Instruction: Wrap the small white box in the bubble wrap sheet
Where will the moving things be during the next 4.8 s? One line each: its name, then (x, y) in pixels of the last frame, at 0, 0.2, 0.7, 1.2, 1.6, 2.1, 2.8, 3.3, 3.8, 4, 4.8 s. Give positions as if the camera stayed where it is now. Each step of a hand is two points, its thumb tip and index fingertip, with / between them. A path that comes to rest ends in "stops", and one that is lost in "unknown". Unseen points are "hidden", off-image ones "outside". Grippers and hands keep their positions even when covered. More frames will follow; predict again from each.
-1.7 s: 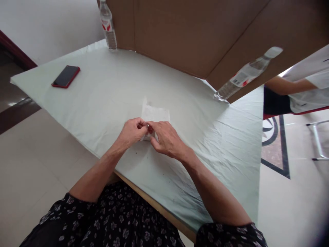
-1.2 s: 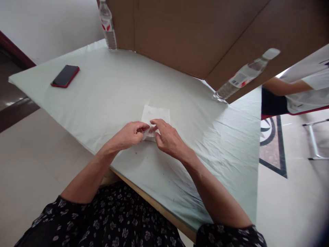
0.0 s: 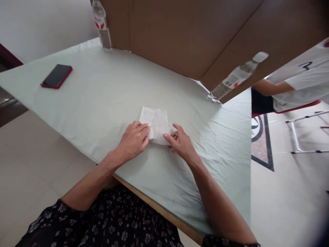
bubble wrap sheet: (155, 126) (155, 125) (153, 122) (150, 120) (147, 120) (147, 121) (149, 121) (149, 122) (148, 120) (148, 120) (148, 137)
left hand: (145, 135)/(150, 131) (145, 136)/(149, 134) (145, 136)/(149, 136) (146, 136)/(150, 134) (144, 136)/(147, 122) (146, 133)/(147, 131) (146, 133)/(152, 128) (147, 133)/(152, 127) (147, 133)/(153, 129) (147, 132)/(152, 129) (144, 135)/(146, 131)
right hand: (164, 134)/(171, 125) (159, 130)/(170, 119) (156, 128)/(164, 115) (151, 128)/(157, 115) (151, 137)/(150, 119) (155, 130)/(153, 116) (155, 121)/(153, 114) (148, 113)/(152, 113) (147, 111)/(151, 112) (147, 110)/(152, 112) (153, 140)/(149, 139)

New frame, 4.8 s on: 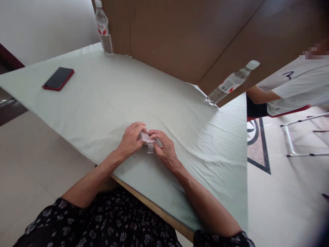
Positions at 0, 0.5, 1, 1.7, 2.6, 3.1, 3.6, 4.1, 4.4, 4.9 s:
bubble wrap sheet: (148, 139) (147, 139) (148, 133) (148, 131) (148, 132) (149, 131) (148, 132) stops
left hand: (144, 137)/(146, 133) (143, 141)/(147, 132) (147, 128)/(142, 134) (148, 135)/(145, 119) (149, 134)/(147, 118) (148, 134)/(147, 118) (148, 134)/(147, 118) (147, 130)/(149, 122) (147, 129)/(150, 129) (145, 127)/(149, 129)
right hand: (153, 142)/(148, 141) (151, 144)/(146, 142) (147, 137)/(150, 121) (155, 130)/(154, 127) (155, 131)/(155, 126) (148, 134)/(153, 122) (154, 121)/(152, 118) (151, 120)/(150, 116) (152, 127)/(150, 123) (153, 135)/(148, 132)

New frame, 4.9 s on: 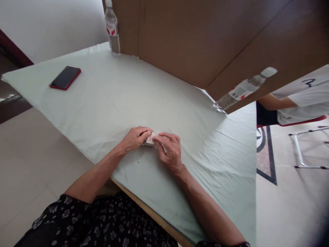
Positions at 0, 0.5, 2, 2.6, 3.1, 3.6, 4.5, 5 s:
left hand: (150, 131)/(154, 133) (148, 131)/(152, 131) (149, 136)/(152, 131) (148, 137)/(151, 130) (147, 137)/(151, 128) (146, 134)/(149, 128) (147, 138)/(152, 131) (149, 138)/(153, 130)
right hand: (158, 140)/(153, 138) (149, 144)/(153, 125) (151, 148)/(157, 129) (151, 147)/(155, 129) (151, 148)/(155, 129) (164, 138)/(163, 133) (156, 141)/(153, 140) (155, 134)/(155, 138)

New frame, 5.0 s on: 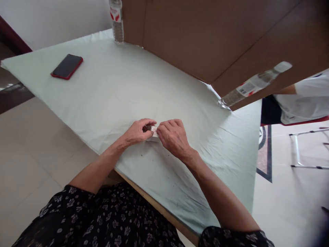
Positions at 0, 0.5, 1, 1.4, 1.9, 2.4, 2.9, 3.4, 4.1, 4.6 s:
bubble wrap sheet: (154, 132) (159, 130) (161, 128) (159, 126) (167, 126) (169, 125) (162, 126) (164, 126) (157, 142) (162, 135)
small white box: (154, 132) (157, 133) (153, 139) (155, 138) (158, 135) (158, 135) (158, 135) (158, 135) (155, 135) (205, 140)
left hand: (153, 132)/(157, 124) (158, 138)/(159, 117) (159, 131)/(158, 121) (154, 125)/(156, 122) (149, 120)/(150, 115) (157, 127)/(155, 119) (155, 127)/(154, 127) (143, 118)/(140, 129) (134, 145)/(139, 131) (135, 144)/(139, 132)
right hand: (159, 129)/(158, 132) (171, 116)/(168, 118) (173, 94)/(170, 98) (167, 113)/(170, 115) (178, 125)/(178, 129) (167, 119)/(162, 131) (161, 102)/(147, 110) (163, 153)/(157, 146) (156, 141)/(156, 127) (202, 140)/(209, 132)

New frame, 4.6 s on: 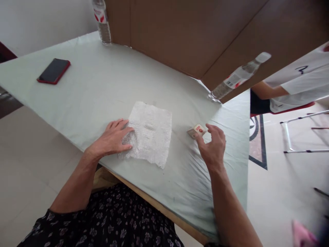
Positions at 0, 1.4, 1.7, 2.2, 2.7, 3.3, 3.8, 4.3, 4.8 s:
bubble wrap sheet: (148, 134) (148, 134) (148, 134) (148, 134) (148, 134) (154, 124) (153, 117) (154, 118) (154, 121)
small white box: (197, 132) (193, 128) (154, 127) (152, 129) (150, 129) (152, 129) (153, 128) (152, 130) (152, 133)
left hand: (129, 144)/(132, 131) (140, 142)/(143, 126) (140, 142)/(142, 124) (140, 142)/(142, 124) (139, 141)/(141, 123) (142, 148)/(147, 136) (149, 128)/(149, 129) stops
right hand: (195, 133)/(201, 125) (187, 132)/(191, 122) (155, 134)/(152, 122) (152, 135)/(150, 122) (153, 135)/(152, 121) (158, 143)/(154, 142) (158, 129)/(159, 131) (157, 128)/(159, 131) (161, 128)/(161, 129)

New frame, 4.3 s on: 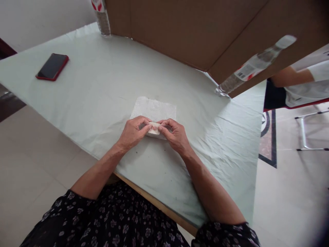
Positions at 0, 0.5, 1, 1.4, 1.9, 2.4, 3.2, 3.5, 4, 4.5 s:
bubble wrap sheet: (154, 117) (154, 119) (155, 118) (152, 118) (151, 117) (156, 116) (160, 115) (161, 116) (163, 123) (161, 124)
left hand: (151, 125)/(151, 128) (151, 127)/(150, 128) (146, 127)/(148, 122) (137, 126)/(137, 118) (135, 128)/(130, 123) (142, 126)/(142, 127) (146, 122)/(141, 125) (150, 123)/(147, 126) (151, 131)/(154, 129) (154, 132)/(157, 130)
right hand: (159, 126)/(161, 129) (163, 126)/(163, 126) (154, 133)/(150, 132) (152, 132)/(148, 130) (151, 131)/(148, 131) (151, 131)/(147, 132) (149, 135)/(149, 132) (154, 136)/(150, 134) (176, 131)/(172, 127) (169, 129)/(177, 118)

